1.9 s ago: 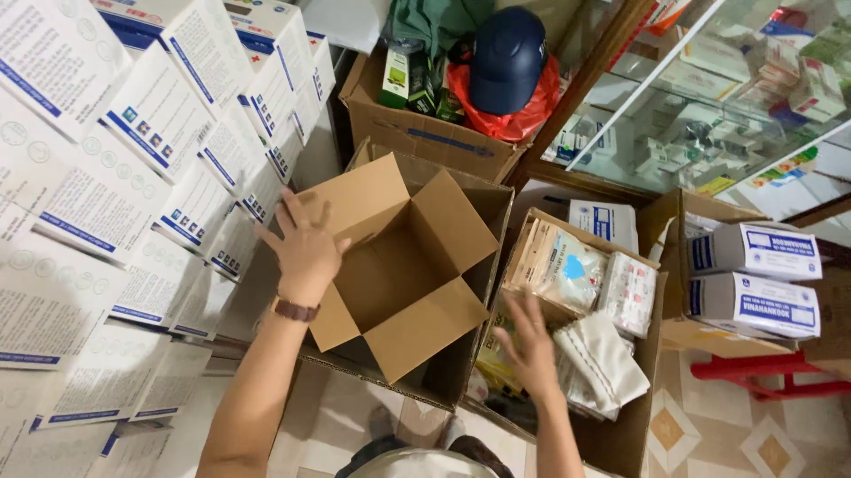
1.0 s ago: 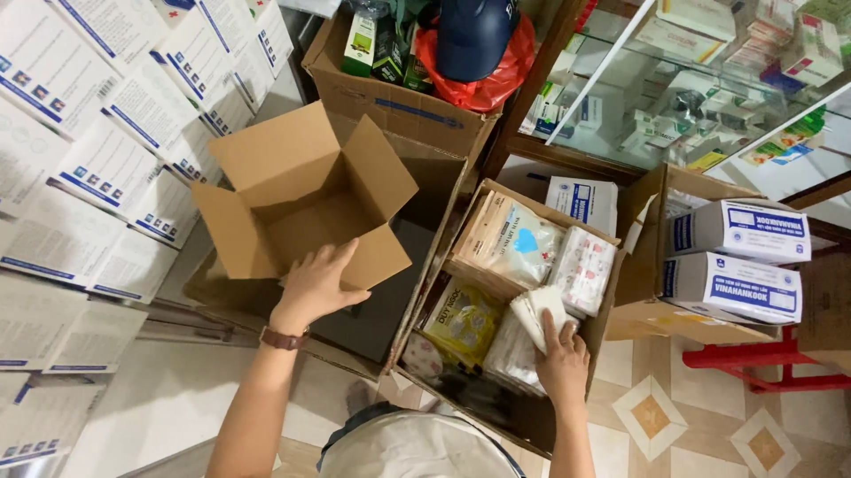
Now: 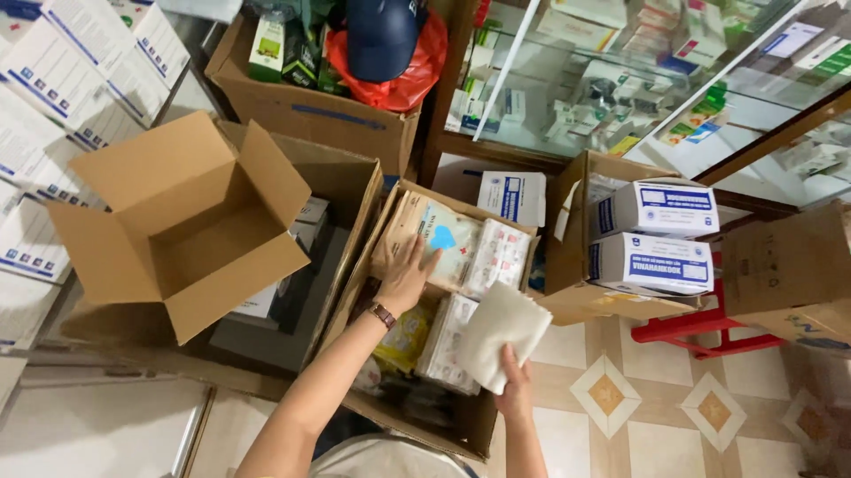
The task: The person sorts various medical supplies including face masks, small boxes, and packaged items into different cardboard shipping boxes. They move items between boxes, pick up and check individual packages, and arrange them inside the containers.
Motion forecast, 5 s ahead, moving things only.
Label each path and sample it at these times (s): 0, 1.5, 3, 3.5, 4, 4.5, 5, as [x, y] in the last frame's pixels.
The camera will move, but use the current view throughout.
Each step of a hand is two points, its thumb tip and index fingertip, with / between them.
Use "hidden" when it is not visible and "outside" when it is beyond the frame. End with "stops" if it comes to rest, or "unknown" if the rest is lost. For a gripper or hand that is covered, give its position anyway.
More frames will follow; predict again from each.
folded white cloth: [503, 335] [514, 343] [525, 344] [540, 363] [537, 371] stops
white patterned mask pack: hidden [427, 346] [427, 346] [427, 377] [436, 395] [433, 391] [443, 374]
left hand: [417, 281]/[440, 249] [423, 260]/[439, 256] [406, 401]/[395, 379] [449, 356]/[442, 313] [476, 401]/[476, 381] [409, 412]/[409, 413] [467, 370]/[462, 326]
right hand: [511, 347]/[505, 335] [525, 355]/[525, 345] [533, 362]/[528, 351] [552, 382]/[546, 365] [549, 391]/[542, 373] stops

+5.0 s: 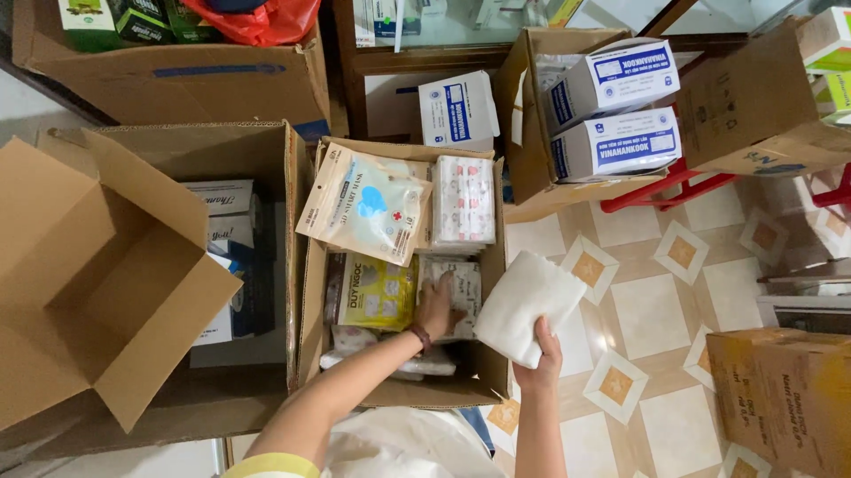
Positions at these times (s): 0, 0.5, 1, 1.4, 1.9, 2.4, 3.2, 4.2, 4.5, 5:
left hand: [462, 313]/[445, 271] [375, 359]/[386, 331] [388, 330]/[401, 326] [428, 333]/[420, 332] [377, 337]/[386, 330] [434, 332]/[446, 315] [447, 290]/[421, 268] [381, 360]/[372, 349] [384, 373]/[386, 362] [376, 227]/[383, 241]

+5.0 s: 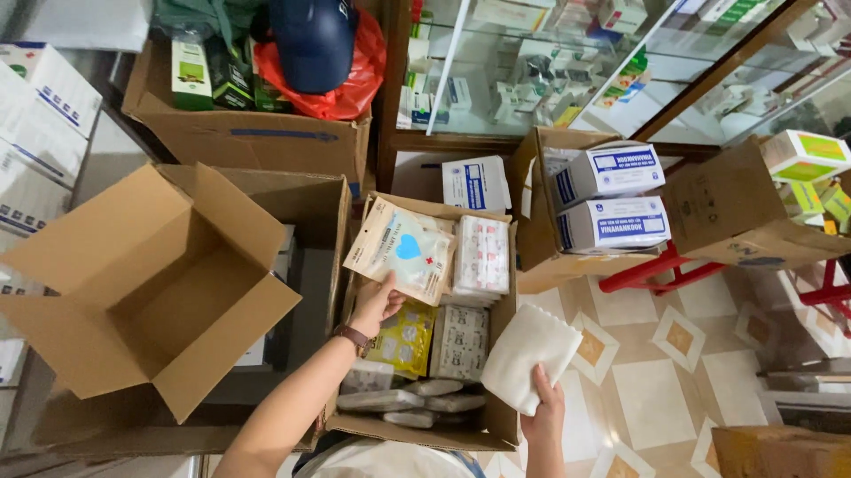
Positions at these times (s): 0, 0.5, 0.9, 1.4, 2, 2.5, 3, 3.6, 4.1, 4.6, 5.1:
folded white cloth: [531, 357] [407, 323] [313, 387] [362, 290] [383, 373] [419, 385] [505, 343] [332, 342] [397, 315] [421, 341] [411, 339]
beige mask pack with blue heart: [402, 250] [376, 339] [368, 337] [326, 329] [340, 328] [371, 322] [359, 334] [349, 343] [338, 380] [126, 235] [132, 251]
left hand: [394, 274]/[398, 287] [364, 322]/[398, 303] [320, 331]/[364, 314] [314, 320]/[349, 292] [336, 316]/[372, 292] [334, 319]/[379, 305] [326, 312]/[370, 297] [379, 377]/[382, 334] [365, 401]/[365, 316] [129, 280]/[133, 277] [121, 248]/[117, 238]
right hand: [541, 368]/[533, 357] [421, 371]/[408, 319] [312, 433]/[279, 397] [364, 328]/[362, 279] [386, 403]/[369, 366] [427, 366]/[417, 361] [494, 361]/[497, 342] [324, 387]/[317, 338] [395, 343]/[402, 310] [424, 352]/[425, 332] [413, 350]/[421, 328]

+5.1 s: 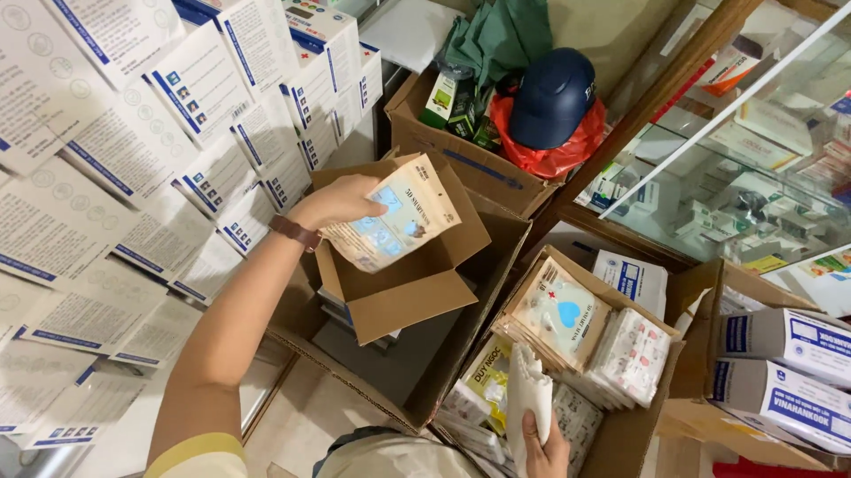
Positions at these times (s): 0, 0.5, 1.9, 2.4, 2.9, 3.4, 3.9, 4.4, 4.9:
small open cardboard box: [395, 252] [395, 252] [390, 269] [393, 272] [383, 280] stops
folded white cloth: [528, 401] [525, 401] [519, 404] [519, 399] [563, 425] [571, 458] [581, 386] [497, 426] [561, 395]
beige mask pack with blue heart: [392, 215] [380, 243] [381, 292] stops
beige mask pack with blue heart: [560, 312] [560, 312] [560, 312] [560, 312] [560, 312] [555, 323] [563, 383] [533, 410] [501, 401]
left hand: [385, 210]/[382, 200] [401, 239]/[396, 243] [393, 374]/[419, 313] [404, 389]/[418, 317] [535, 342]/[537, 317] [535, 312]/[519, 301] [533, 386]/[544, 387] [493, 390]/[519, 395] [479, 374]/[517, 373]
right hand: [528, 413]/[539, 397] [526, 411]/[535, 396] [520, 411]/[526, 398] [521, 408]/[525, 401] [583, 427]/[570, 420] [594, 462]/[577, 453] [574, 412]/[607, 382] [466, 455]/[482, 408] [535, 425]/[562, 389]

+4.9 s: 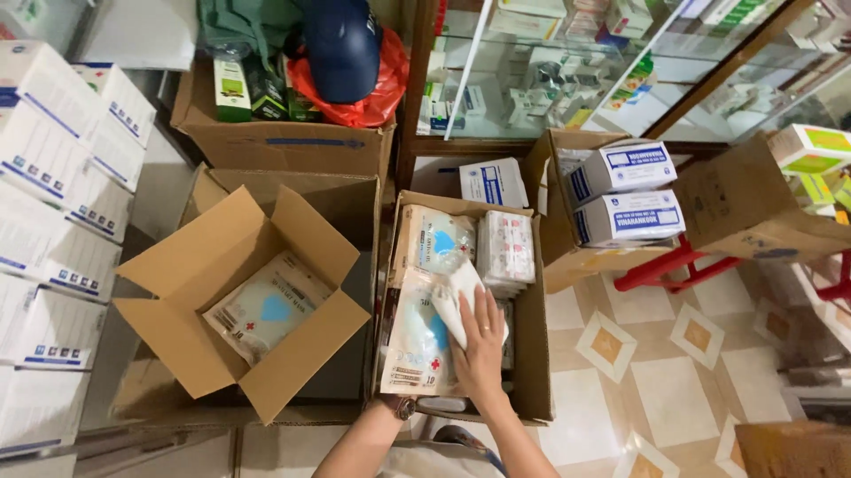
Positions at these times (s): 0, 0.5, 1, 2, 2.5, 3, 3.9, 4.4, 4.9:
folded white cloth: [461, 300] [455, 344] [481, 378] [533, 337] [446, 284] [447, 350] [510, 314] [500, 313] [494, 315]
beige mask pack with blue heart: [425, 332] [435, 322] [471, 313] [446, 318] [423, 331] [431, 298] [455, 340] [232, 285] [271, 288]
left hand: [397, 323]/[427, 302] [428, 315]/[452, 305] [438, 309]/[452, 303] [438, 321]/[454, 299] [424, 324]/[440, 297] [434, 313]/[446, 290] [458, 328]/[469, 294] [198, 287]/[121, 259] [235, 279]/[193, 251]
right hand: [455, 335]/[458, 296] [452, 387]/[460, 338] [499, 349]/[487, 332] [532, 359]/[532, 337] [433, 324]/[432, 287] [446, 384]/[443, 348] [502, 333]/[497, 312] [514, 311]/[511, 292] [501, 316]/[498, 300]

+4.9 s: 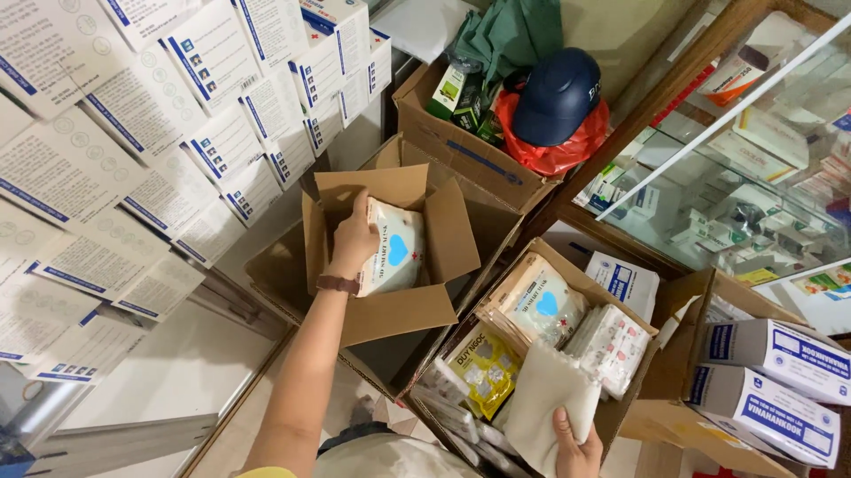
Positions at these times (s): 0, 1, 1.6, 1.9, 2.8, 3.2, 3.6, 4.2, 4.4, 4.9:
folded white cloth: [552, 405] [553, 405] [571, 422] [570, 434] [594, 411] [526, 354] [485, 379] [546, 381] [502, 412] [535, 414]
beige mask pack with blue heart: [540, 304] [540, 304] [540, 304] [540, 304] [549, 311] [503, 337] [518, 370] [500, 366] [512, 366] [514, 373]
left hand: [372, 225]/[362, 188] [366, 255]/[369, 236] [449, 272]/[452, 250] [523, 350]/[528, 345] [522, 324]/[530, 319] [467, 318]/[514, 327] [471, 356]/[499, 362] [493, 351]/[530, 361] [498, 359]/[531, 372] [518, 372]/[532, 365]
right hand: [559, 410]/[563, 395] [561, 408]/[565, 395] [584, 428]/[583, 415] [587, 441]/[581, 432] [592, 420]/[595, 409] [511, 389]/[532, 359] [455, 412]/[468, 362] [519, 407]/[544, 373] [491, 442]/[501, 394] [531, 448]/[535, 412]

